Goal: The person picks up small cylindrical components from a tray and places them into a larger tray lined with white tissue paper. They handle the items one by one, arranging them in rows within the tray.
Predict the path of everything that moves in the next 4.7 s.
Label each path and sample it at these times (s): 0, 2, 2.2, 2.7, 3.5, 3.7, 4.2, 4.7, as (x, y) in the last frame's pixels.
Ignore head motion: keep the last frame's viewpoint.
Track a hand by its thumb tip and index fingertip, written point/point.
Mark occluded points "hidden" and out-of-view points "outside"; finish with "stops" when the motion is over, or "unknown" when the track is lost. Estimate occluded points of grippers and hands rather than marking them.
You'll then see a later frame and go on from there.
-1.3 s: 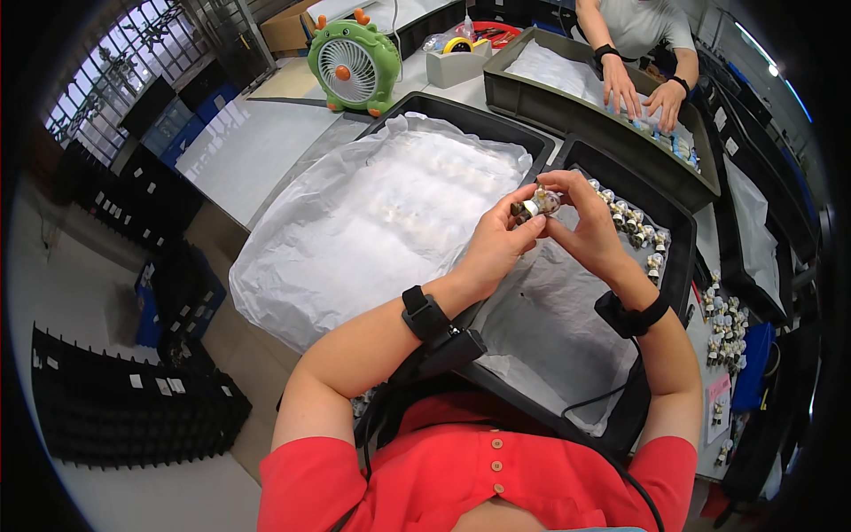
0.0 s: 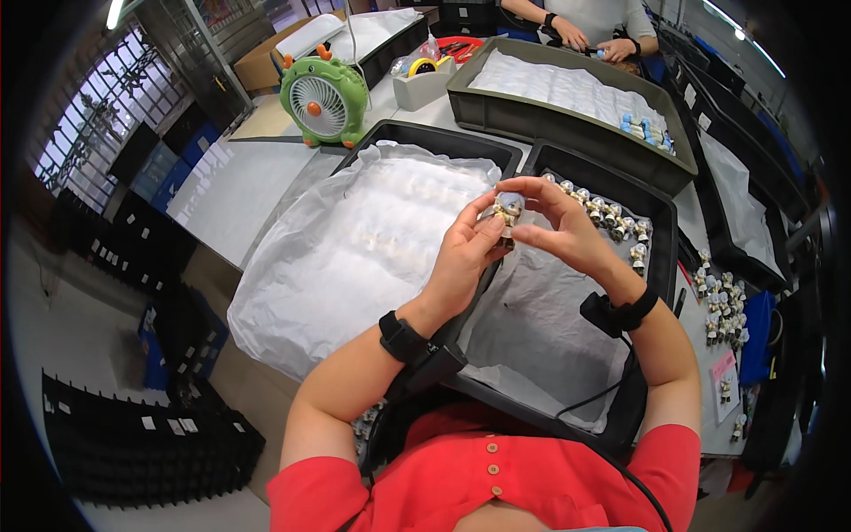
small white figurine with pale blue hair: (507, 217) (492, 222) (474, 217) (346, 215) (389, 146) (390, 141) (398, 147) (398, 152)
large white tissue paper sheet: (362, 253) (362, 253) (362, 253) (362, 253) (362, 253) (362, 253) (377, 239) (372, 237)
left hand: (497, 216)/(502, 195) (468, 197)/(500, 190) (454, 195)/(475, 188) (332, 191)/(346, 188) (401, 148)/(393, 143) (403, 147)/(392, 138) (403, 155)/(391, 133) (393, 168)/(389, 145)
right hand: (516, 236)/(508, 181) (497, 260)/(512, 170) (506, 242)/(508, 175) (441, 277)/(437, 254) (386, 334)/(389, 317) (427, 232)/(437, 214) (443, 238)/(449, 216) (448, 234)/(452, 215)

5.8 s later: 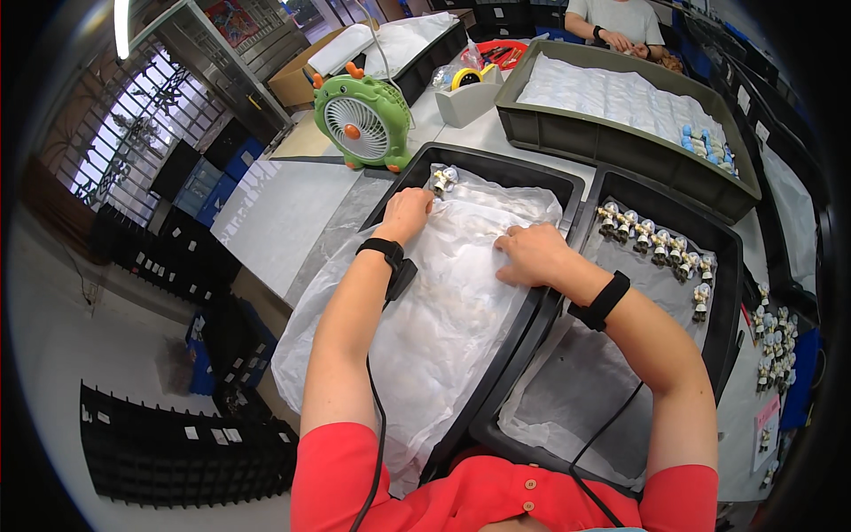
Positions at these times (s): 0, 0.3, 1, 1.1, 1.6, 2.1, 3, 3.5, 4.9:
left hand: (420, 209)/(423, 210) (416, 207)/(426, 199) (422, 211)/(435, 196) (423, 212)/(437, 197) (426, 218)/(440, 203) (430, 218)/(449, 203) (457, 224)/(472, 212) (463, 222)/(465, 211) (461, 247)/(463, 222)
right hand: (505, 271)/(509, 249) (505, 271)/(510, 251) (504, 269)/(511, 250) (505, 269)/(512, 250) (503, 262)/(508, 236) (497, 265)/(507, 230) (489, 265)/(503, 224) (487, 262)/(506, 223) (625, 208)/(627, 194)

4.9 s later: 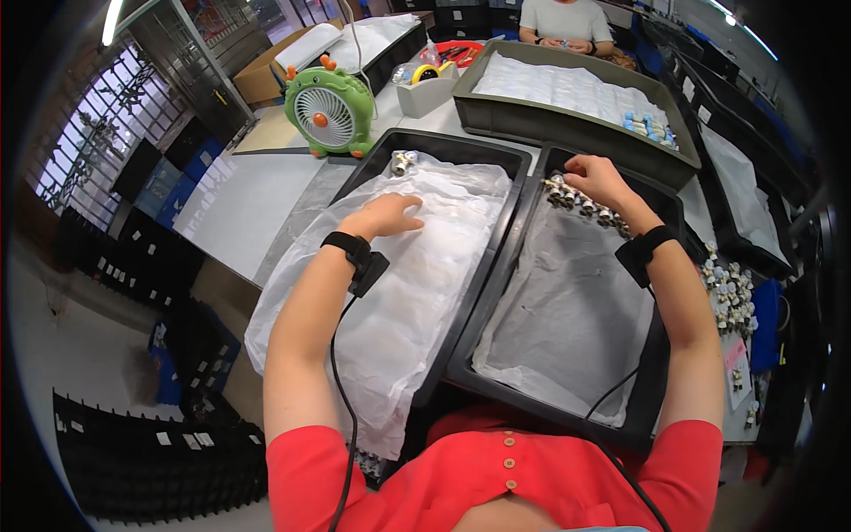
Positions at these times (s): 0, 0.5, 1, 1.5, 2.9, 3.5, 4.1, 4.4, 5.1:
small white figurine with pale blue hair: (562, 194) (562, 194) hidden hidden (565, 182) (563, 187) (535, 195) (517, 223) (516, 232)
large white tissue paper sheet: (386, 277) (379, 271) (379, 272) (380, 281) (373, 265) stops
left hand: (418, 221)/(418, 200) (426, 196)/(411, 185) (429, 202)/(412, 189) (425, 206)/(410, 187) (589, 328)/(589, 313) (540, 265)/(546, 263) (516, 224)/(503, 194) (521, 235)/(509, 188) (512, 229)/(510, 204)
right hand: (567, 177)/(568, 167) (567, 221)/(567, 207) (501, 178)/(493, 171) (459, 212)/(474, 206) (560, 196)/(566, 165) (563, 203)/(567, 176) (534, 223)/(548, 149) (518, 255)/(532, 182) (520, 264)/(532, 183)

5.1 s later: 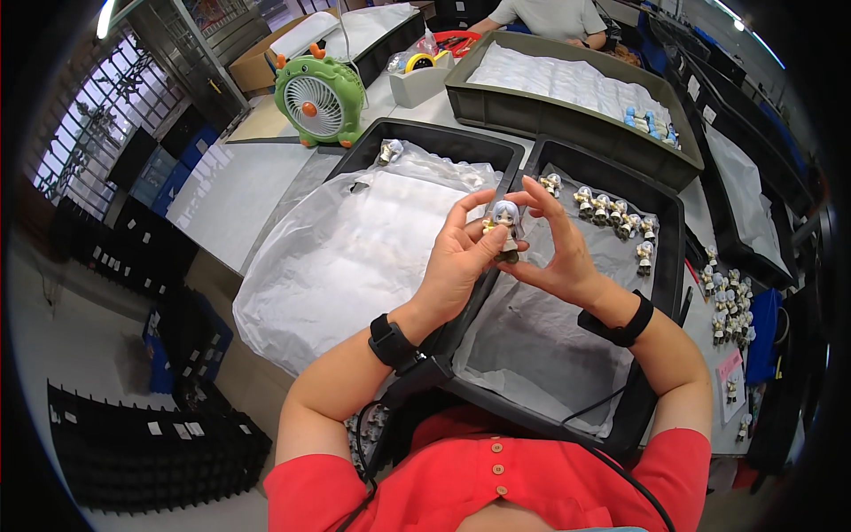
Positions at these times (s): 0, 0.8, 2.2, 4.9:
small white figurine with pale blue hair: (505, 230) (509, 233) (411, 153) (404, 155)
small white figurine with pale blue hair: (584, 201) (584, 201) hidden (502, 220)
left hand: (501, 226)/(502, 199) (491, 219)/(516, 205) (412, 158)/(405, 145) (516, 242)/(503, 194)
right hand: (510, 263)/(525, 178) (502, 272)/(535, 175) (541, 220)/(570, 143) (512, 257)/(513, 196)

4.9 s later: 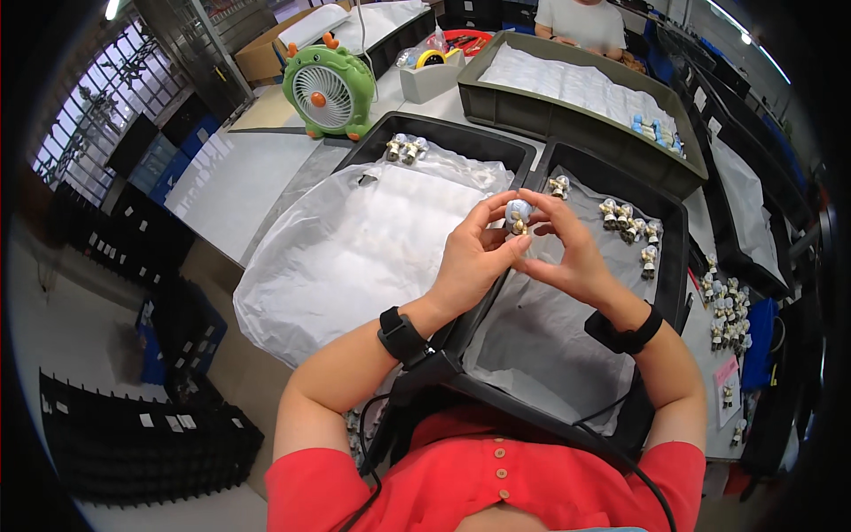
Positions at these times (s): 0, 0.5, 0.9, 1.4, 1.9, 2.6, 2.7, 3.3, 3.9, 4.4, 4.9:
small white figurine with pale blue hair: (519, 218) (525, 224) (528, 226) (531, 242) (532, 233) (531, 227) (531, 228) (533, 231) (522, 235) (455, 166) (435, 149)
left hand: (529, 241)/(517, 193) (525, 248)/(514, 201) (513, 229)/(518, 200) (511, 227)/(533, 219) (494, 210)/(533, 212) (497, 212)/(528, 202) (497, 213)/(527, 201) (510, 224)/(523, 198) (521, 243)/(512, 204) (456, 166)/(452, 149) (427, 155)/(422, 151)
right hand: (524, 256)/(527, 195) (519, 260)/(525, 197) (521, 261)/(530, 195) (516, 275)/(526, 204) (513, 277)/(541, 183) (515, 274)/(534, 188) (516, 273)/(534, 189) (518, 268)/(532, 197) (518, 265)/(521, 204) (549, 226)/(555, 183) (578, 198)/(587, 161)

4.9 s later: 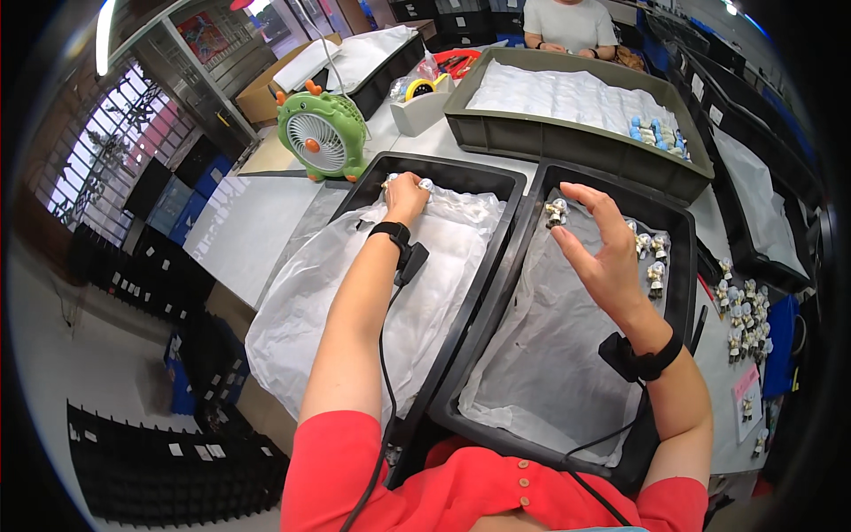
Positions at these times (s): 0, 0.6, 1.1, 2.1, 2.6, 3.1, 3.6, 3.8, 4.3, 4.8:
small white figurine with pale blue hair: (556, 213) (556, 213) (556, 213) (556, 213) (557, 205) (522, 260) (511, 278) stops
left hand: (424, 189)/(419, 185) (420, 187)/(413, 179) (410, 199)/(400, 196) (425, 203)/(409, 198) (482, 285)/(486, 258) (532, 279)/(506, 208) (511, 274)/(504, 229) (511, 276)/(506, 230) (490, 255)/(501, 232) (487, 252)/(499, 234)
right hand: (565, 230)/(570, 188) (579, 212)/(586, 178) (583, 211)/(586, 186) (578, 219)/(580, 205) (548, 223)/(555, 175) (523, 277)/(555, 183) (511, 304)/(540, 205) stops

